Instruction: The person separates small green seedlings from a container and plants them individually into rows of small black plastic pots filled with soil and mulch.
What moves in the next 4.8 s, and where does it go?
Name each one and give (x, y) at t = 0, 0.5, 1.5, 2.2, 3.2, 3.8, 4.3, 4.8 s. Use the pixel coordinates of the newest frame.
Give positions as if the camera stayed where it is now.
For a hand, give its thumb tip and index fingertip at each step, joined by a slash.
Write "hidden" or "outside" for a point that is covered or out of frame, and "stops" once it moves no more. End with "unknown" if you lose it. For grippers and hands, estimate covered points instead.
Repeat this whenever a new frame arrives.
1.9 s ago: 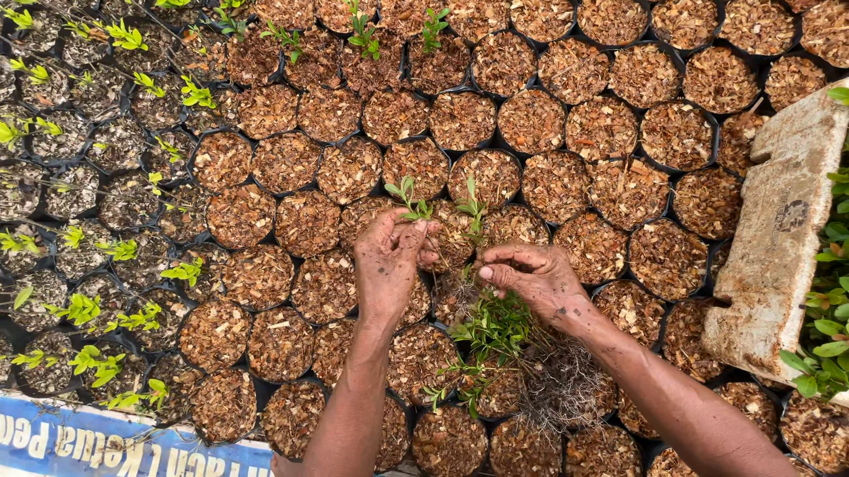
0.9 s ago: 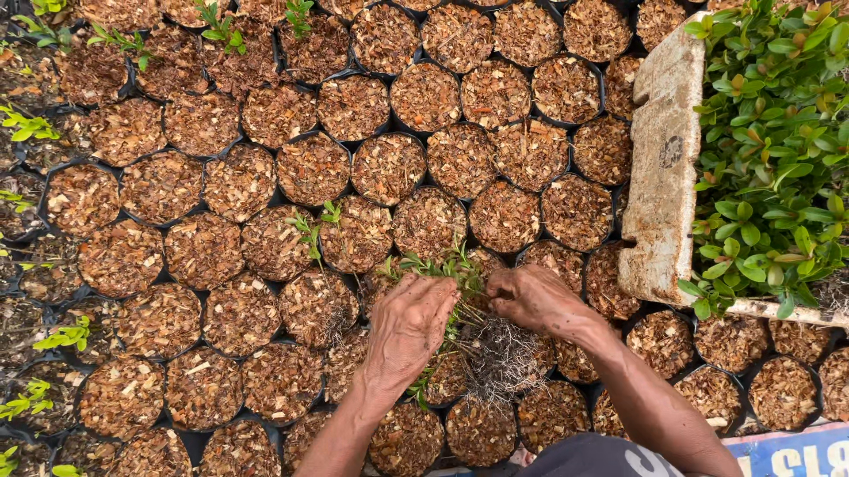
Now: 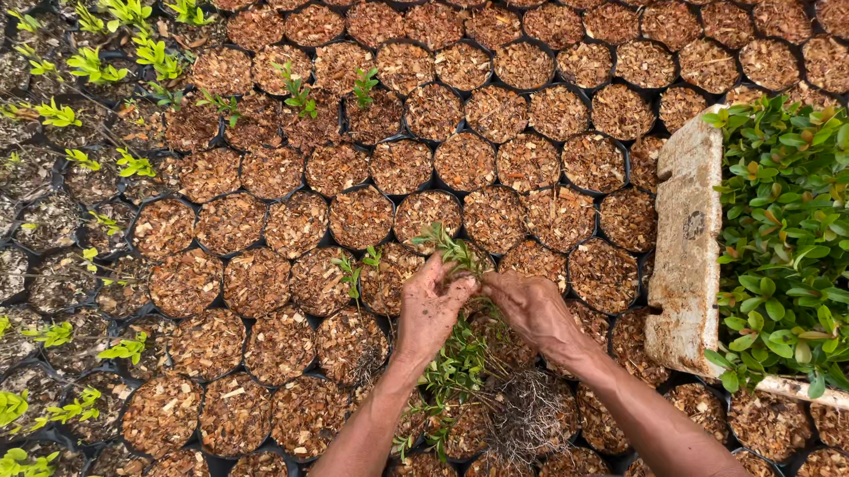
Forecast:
small green seedling: (454, 253) (338, 161) (373, 101) (358, 92) (432, 106) (426, 114) (431, 96) (417, 96)
left hand: (463, 280)/(448, 253) (368, 164)/(356, 159) (392, 94)/(365, 97) (375, 94)/(364, 94) (428, 127)/(425, 127) (420, 123)/(423, 105) (431, 122)/(430, 142) (306, 291)/(308, 280)
right hand: (488, 298)/(481, 289) (432, 146)/(443, 131) (421, 144)/(441, 136) (417, 155)/(445, 146) (434, 149)/(444, 140) (443, 115)/(448, 120) (440, 117)/(440, 63) (459, 129)/(457, 76)

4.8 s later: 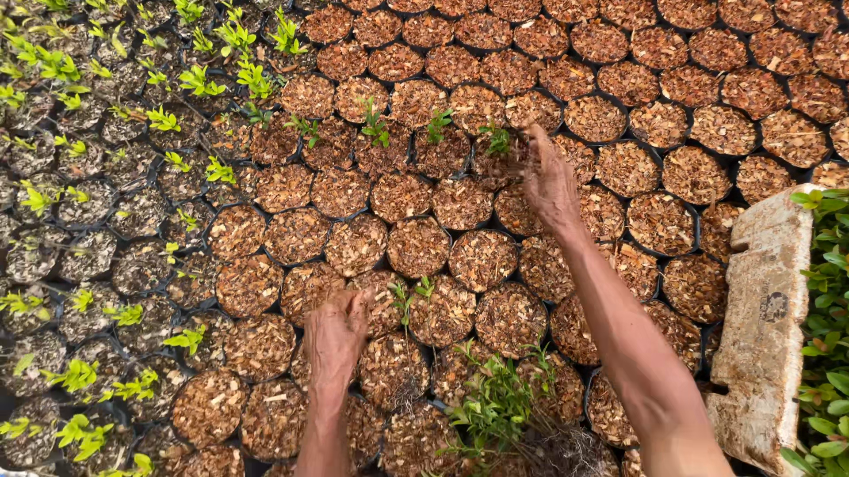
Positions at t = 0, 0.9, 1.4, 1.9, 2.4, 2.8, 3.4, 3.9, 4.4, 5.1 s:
small green seedling: (405, 307) (409, 289) (449, 239) (476, 137) (489, 129) (493, 126) (509, 128) (563, 134) (556, 139) (564, 143)
left hand: (362, 306)/(365, 296) (420, 315)/(412, 290) (461, 257)/(459, 241) (506, 139)/(483, 137) (509, 133)/(503, 133) (521, 126)/(513, 127) (530, 132)/(525, 132) (550, 137)/(551, 155) (542, 160)/(533, 167) (548, 157)/(558, 143)
right hand: (531, 170)/(538, 120) (441, 346)/(436, 330) (493, 276)/(488, 258) (561, 177)/(562, 162) (549, 192)/(567, 184) (552, 188)/(572, 189) (547, 190)/(563, 187) (549, 198)/(561, 179) (549, 192)/(555, 182) (564, 161)/(558, 147)

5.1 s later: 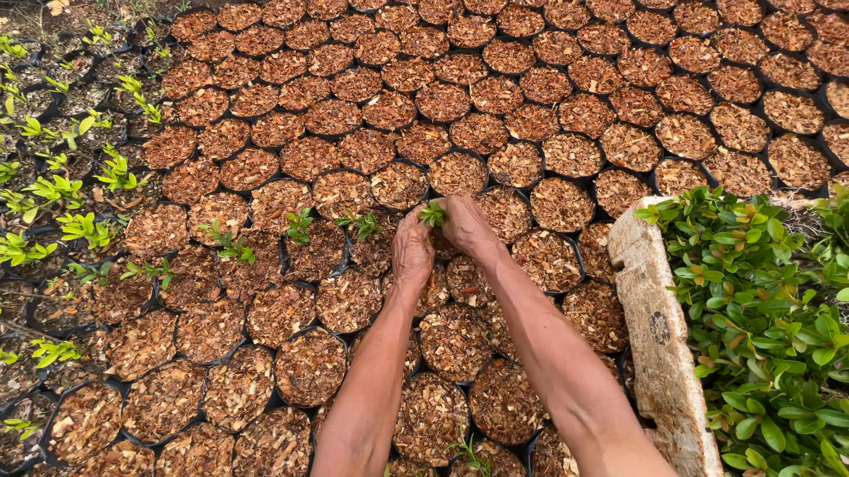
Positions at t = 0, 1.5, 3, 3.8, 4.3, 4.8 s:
small green seedling: hidden (499, 426) (432, 184) (436, 181) (454, 184) (488, 223)
left hand: (425, 229)/(431, 212) outside/(444, 474) (446, 185)/(440, 182) (453, 178)/(447, 178) (477, 179)/(466, 180) (471, 230)/(487, 217)
right hand: (445, 225)/(435, 212) (500, 449)/(493, 426) (478, 245)/(504, 247) (479, 255)/(511, 243) (482, 245)/(508, 242) (479, 245)/(505, 240)

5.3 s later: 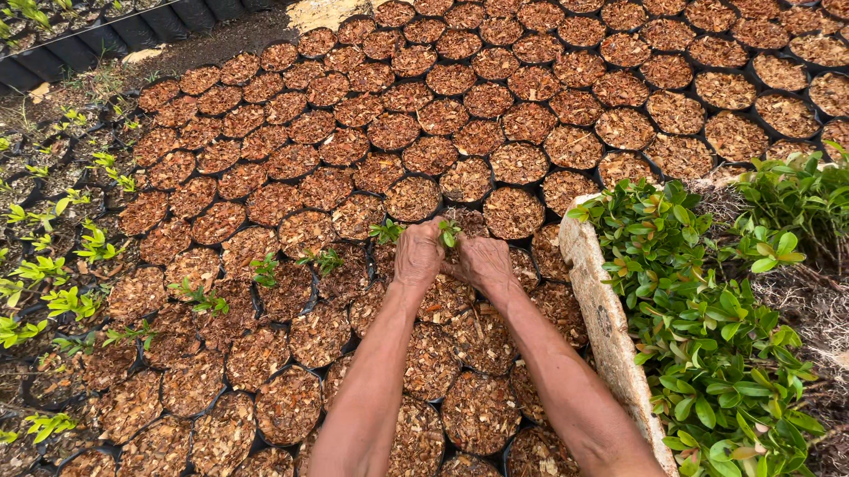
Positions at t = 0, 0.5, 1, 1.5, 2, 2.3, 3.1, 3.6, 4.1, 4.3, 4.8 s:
left hand: (435, 243)/(445, 234) (446, 244)/(445, 246) (378, 392)/(371, 364) outside/(351, 474) outside outside outside outside outside outside outside
right hand: (449, 271)/(460, 239) (463, 260)/(468, 255) (436, 257)/(468, 240) (492, 210)/(487, 225) (459, 231)/(448, 189) (463, 218)/(480, 180) (352, 276)/(364, 276) (350, 258)/(367, 256) (341, 274)/(351, 279) (351, 273)/(363, 282) outside

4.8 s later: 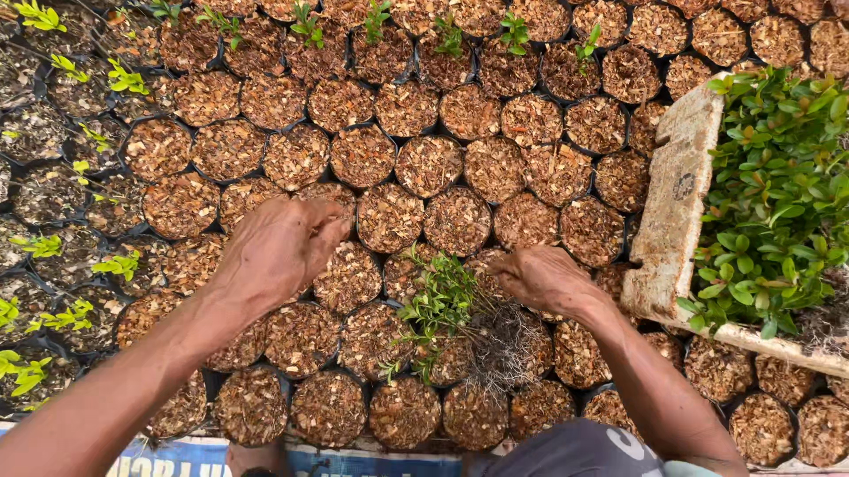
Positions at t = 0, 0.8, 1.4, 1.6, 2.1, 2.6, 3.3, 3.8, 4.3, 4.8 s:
small green seedling: hidden (357, 228) outside outside (51, 68) (82, 79) (81, 88) (181, 96) (230, 82) (204, 74)
left hand: (343, 234)/(348, 230) (337, 329)/(344, 297) (102, 208)/(102, 194) (82, 149)/(80, 135) (107, 75)/(106, 63) (132, 84)/(127, 79) (129, 82)/(125, 76) (194, 109)/(200, 122) (230, 111)/(227, 125) (178, 84)/(202, 83)
right hand: (501, 282)/(509, 283) (403, 273)/(393, 266) (253, 139)/(258, 135) (236, 122)/(257, 121) (277, 129)/(291, 122) (283, 129)/(293, 127) (281, 135)/(292, 127) (267, 132)/(267, 134) (271, 128)/(267, 116) (250, 94)/(256, 98)

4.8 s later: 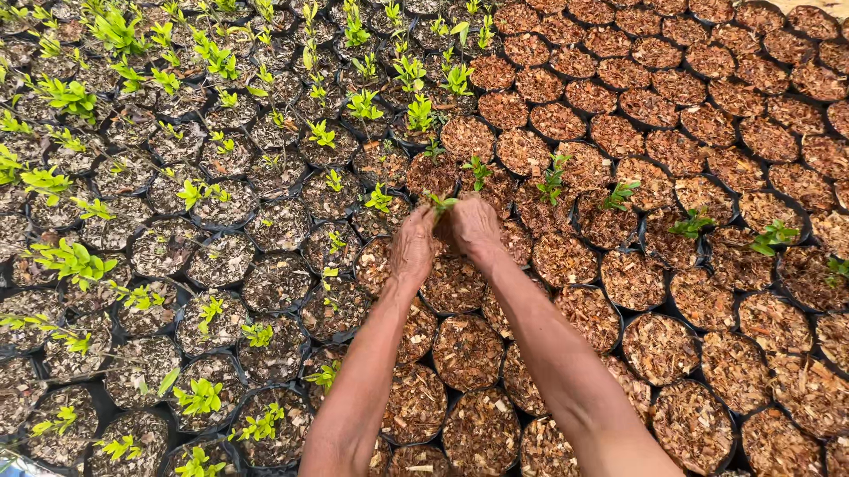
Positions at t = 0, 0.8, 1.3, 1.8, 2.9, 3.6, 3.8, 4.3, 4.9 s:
small green seedling: hidden hidden (673, 420) (422, 381) (418, 251) (444, 202) (458, 200) (496, 219) (508, 216)
left hand: (433, 215)/(436, 211) (453, 255)/(449, 241) outside/(579, 459) (447, 398)/(452, 378) (434, 265)/(438, 248) (460, 213)/(461, 203) (472, 214)/(473, 204) (478, 230)/(483, 240) (494, 249)/(492, 242)
right hand: (456, 221)/(458, 225) (644, 427)/(653, 431) (691, 464)/(672, 429) (514, 324)/(510, 291) (492, 264)/(501, 239) (488, 268)/(507, 259) (494, 279)/(514, 268) (494, 283)/(507, 252) (501, 256)/(507, 251)

